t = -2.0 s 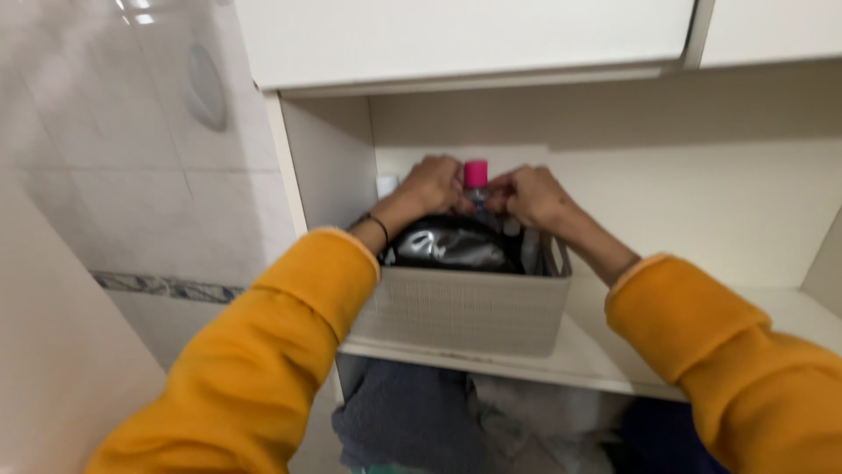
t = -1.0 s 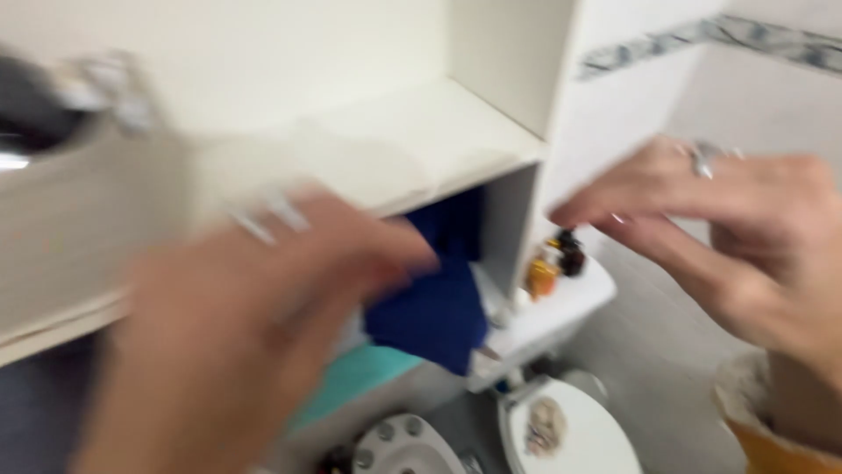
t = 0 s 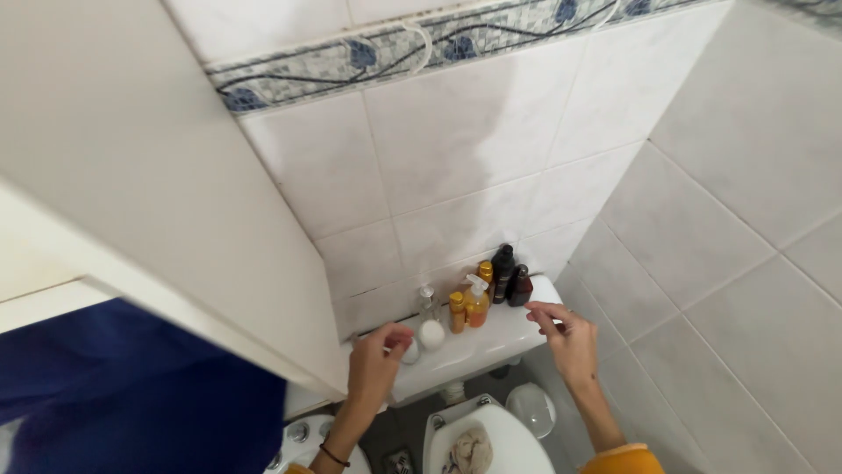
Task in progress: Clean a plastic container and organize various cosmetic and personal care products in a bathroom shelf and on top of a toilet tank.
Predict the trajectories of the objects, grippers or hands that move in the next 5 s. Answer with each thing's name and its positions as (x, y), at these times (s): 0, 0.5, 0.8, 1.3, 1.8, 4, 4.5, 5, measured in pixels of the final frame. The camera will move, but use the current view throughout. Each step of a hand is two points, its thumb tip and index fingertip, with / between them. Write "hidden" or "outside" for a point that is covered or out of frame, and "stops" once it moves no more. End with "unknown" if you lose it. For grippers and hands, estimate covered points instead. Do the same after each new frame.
small orange bottle with gold cap: (457, 313) (457, 313) (457, 313) (457, 322) (469, 340) hidden hidden hidden
left hand: (408, 342)/(408, 333) (430, 343)/(429, 329) (448, 351)/(430, 315) (462, 328)/(454, 312) (473, 346)/(465, 329) unknown
right hand: (535, 312)/(528, 304) (538, 308)/(531, 291) (514, 291)/(513, 277) (501, 287)/(497, 273) (503, 290)/(487, 266) unknown

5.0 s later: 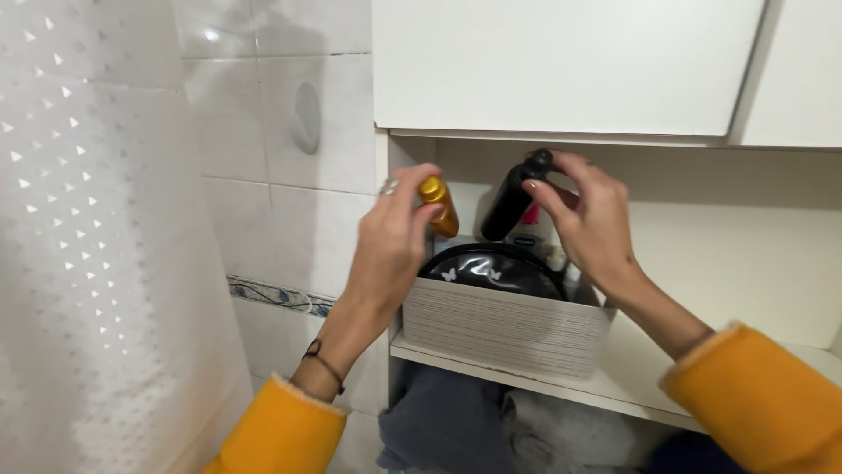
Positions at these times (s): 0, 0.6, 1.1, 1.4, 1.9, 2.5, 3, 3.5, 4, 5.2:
small orange bottle with gold cap: (441, 207) (471, 205) (472, 216) (471, 216) (474, 231) (452, 223) stops
black pump bottle: (514, 196) (494, 199) (493, 207) (493, 208) (499, 219) (478, 208) stops
left hand: (432, 202)/(433, 171) (466, 191)/(465, 177) (467, 216)/(476, 204) (467, 198)/(477, 197) (471, 214)/(481, 210) (631, 267)/(631, 276) outside outside outside outside
right hand: (530, 184)/(533, 154) (494, 181)/(506, 171) (493, 196)/(501, 169) (495, 192)/(496, 176) (507, 196)/(499, 182) (703, 277)/(702, 267) outside outside outside outside

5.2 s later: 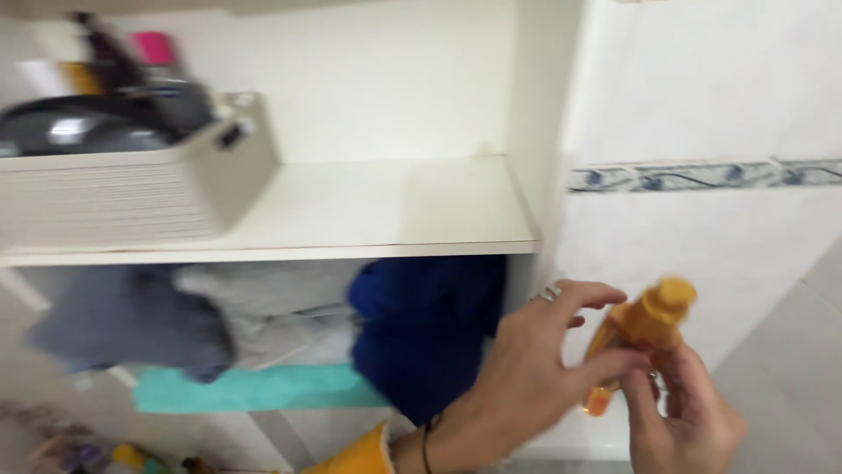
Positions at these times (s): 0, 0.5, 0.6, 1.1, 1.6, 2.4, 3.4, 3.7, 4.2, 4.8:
tall amber bottle with gold pump: (641, 336) (341, 299) (282, 292) (51, 219) (170, 49) (207, 86) hidden hidden hidden hidden
left hand: (634, 362)/(613, 289) (276, 299)/(325, 254) (189, 305)/(252, 250) outside (147, 21)/outside (194, 96)/(189, 37) outside (555, 466)/(557, 450) (544, 433)/(524, 392) (542, 427)/(533, 398)
right hand: (626, 361)/(655, 323) (361, 365)/(356, 322) (310, 362)/(316, 318) (115, 321)/(159, 249) (226, 285)/(229, 240) (227, 281)/(231, 246) outside outside/(583, 469) (661, 407)/(695, 399) (643, 394)/(670, 391)

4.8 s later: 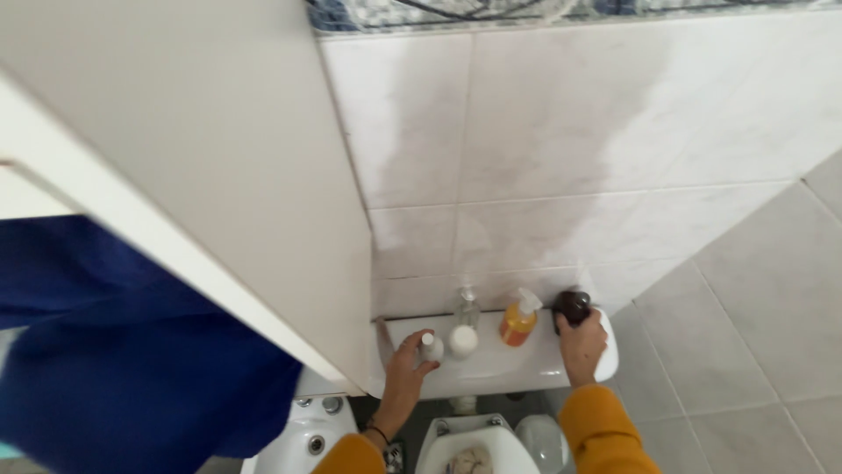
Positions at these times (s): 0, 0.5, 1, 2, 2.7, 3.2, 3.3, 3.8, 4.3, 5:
white perfume bottle: (430, 349) outside hidden outside outside outside outside outside outside outside
dark red perfume bottle: (571, 311) (606, 321) hidden hidden hidden hidden hidden hidden outside outside
left hand: (437, 366)/(429, 334) (430, 472)/(441, 449) unknown
right hand: (557, 315)/(587, 310) (593, 320)/(635, 325) (566, 467)/(733, 437) unknown

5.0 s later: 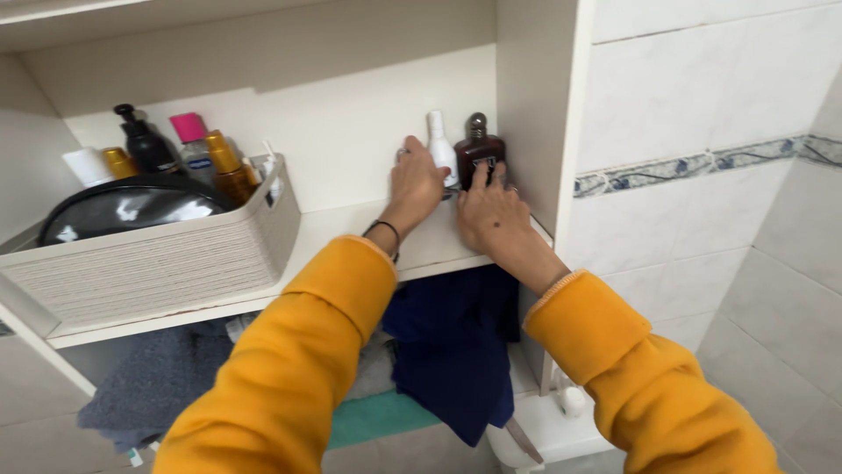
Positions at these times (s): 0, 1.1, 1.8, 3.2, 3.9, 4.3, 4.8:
dark red perfume bottle: (480, 154) hidden hidden (487, 184) stops
clear glass perfume bottle: (570, 368) (570, 368) (576, 375) (454, 215) (491, 163) (504, 163) (517, 179)
white roll-on deodorant: (572, 400) (572, 400) (594, 403) (676, 289) (612, 215) (611, 216) (576, 226)
left hand: (449, 170)/(421, 149) (569, 402)/(556, 387) (575, 383)/(574, 372) (450, 210)/(446, 184) (495, 157)/(493, 134) (498, 158)/(500, 128) (524, 144)/(527, 123)
right hand: (462, 193)/(489, 159) (613, 423)/(613, 417) (581, 425)/(592, 401) (640, 292)/(699, 237) (594, 216)/(633, 168) (593, 220)/(630, 171) (575, 234)/(602, 185)

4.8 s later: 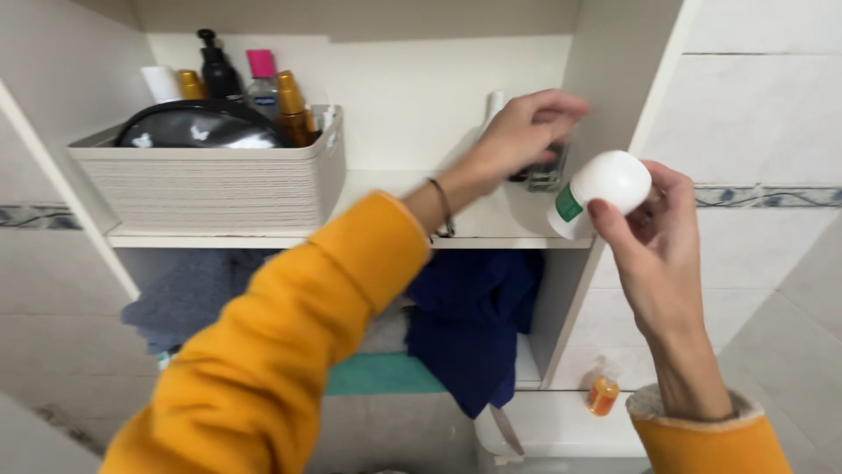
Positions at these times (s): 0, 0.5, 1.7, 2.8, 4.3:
white roll-on deodorant: (600, 194) (440, 147) (371, 170) (369, 160) (369, 160)
long pink-gray nail file: (508, 432) (508, 432) (508, 432) (508, 432) (345, 202)
left hand: (564, 122)/(571, 103) (447, 128)/(452, 124) (377, 161)/(367, 151) (553, 466)/(544, 462) (159, 210)/(192, 189)
right hand: (598, 204)/(632, 163) (428, 178)/(451, 145) (439, 233)/(435, 210) (669, 438)/(648, 441) (421, 218)/(414, 195)

